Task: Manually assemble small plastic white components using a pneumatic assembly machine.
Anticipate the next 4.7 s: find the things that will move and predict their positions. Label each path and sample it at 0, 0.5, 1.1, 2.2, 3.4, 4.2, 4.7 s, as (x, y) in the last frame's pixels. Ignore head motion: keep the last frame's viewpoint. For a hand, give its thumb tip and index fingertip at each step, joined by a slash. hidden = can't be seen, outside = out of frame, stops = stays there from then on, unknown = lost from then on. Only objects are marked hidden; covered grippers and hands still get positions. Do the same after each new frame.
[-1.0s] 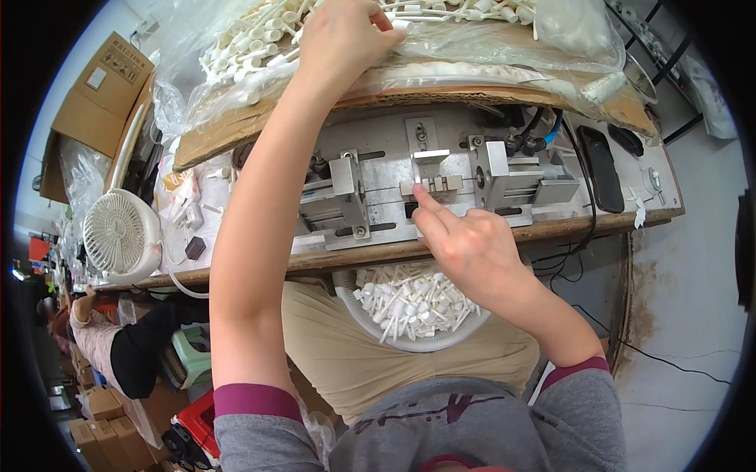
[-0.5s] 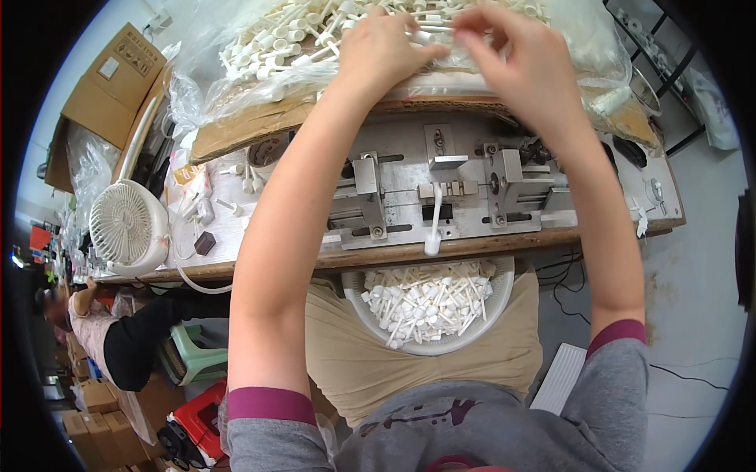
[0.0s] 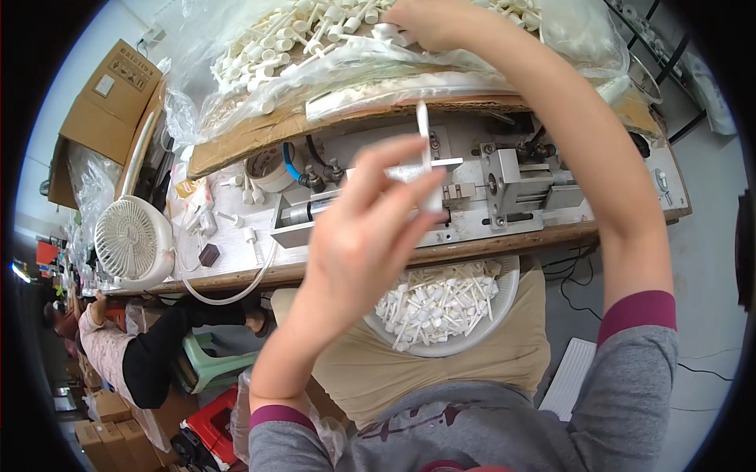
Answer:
white plastic applicator wand with cap: (426, 159) (429, 185) (426, 219) hidden hidden hidden hidden
white plastic applicator wand with cap: hidden hidden (437, 228) (430, 193) hidden hidden hidden
white plastic applicator wand with cap: hidden hidden (535, 139) (510, 222) (429, 186) hidden hidden
white plastic applicator wand with cap: hidden hidden (543, 155) (524, 224) (519, 210) (426, 187) hidden
left hand: (433, 211)/(442, 173) (437, 247)/(438, 224) (440, 273)/(439, 244) (438, 249)/(437, 228) (432, 249)/(434, 228) (458, 60)/(420, 57) (431, 257)/(437, 234)
right hand: (413, 42)/(407, 30) (489, 2)/(494, 8) (516, 141)/(504, 137) (504, 204)/(494, 173) (490, 237)/(507, 176) (444, 246)/(441, 229) (492, 55)/(492, 40)

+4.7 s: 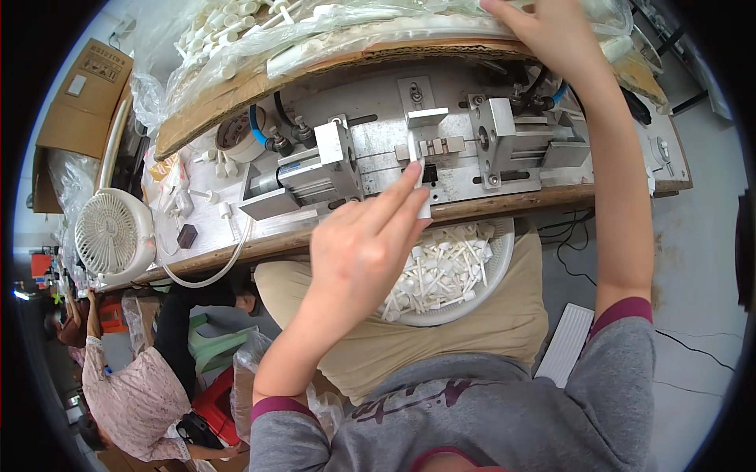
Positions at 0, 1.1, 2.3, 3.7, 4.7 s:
white plastic applicator wand with cap: hidden hidden (362, 191) (381, 210) hidden
left hand: (417, 221)/(421, 195) (334, 29)/(339, 6) (373, 228)/(346, 192) (387, 261)/(387, 233) (433, 204)/(428, 189)
right hand: (479, 2)/outside (435, 217)/(431, 196) (435, 214)/(426, 188) (325, 3)/outside (423, 1)/outside

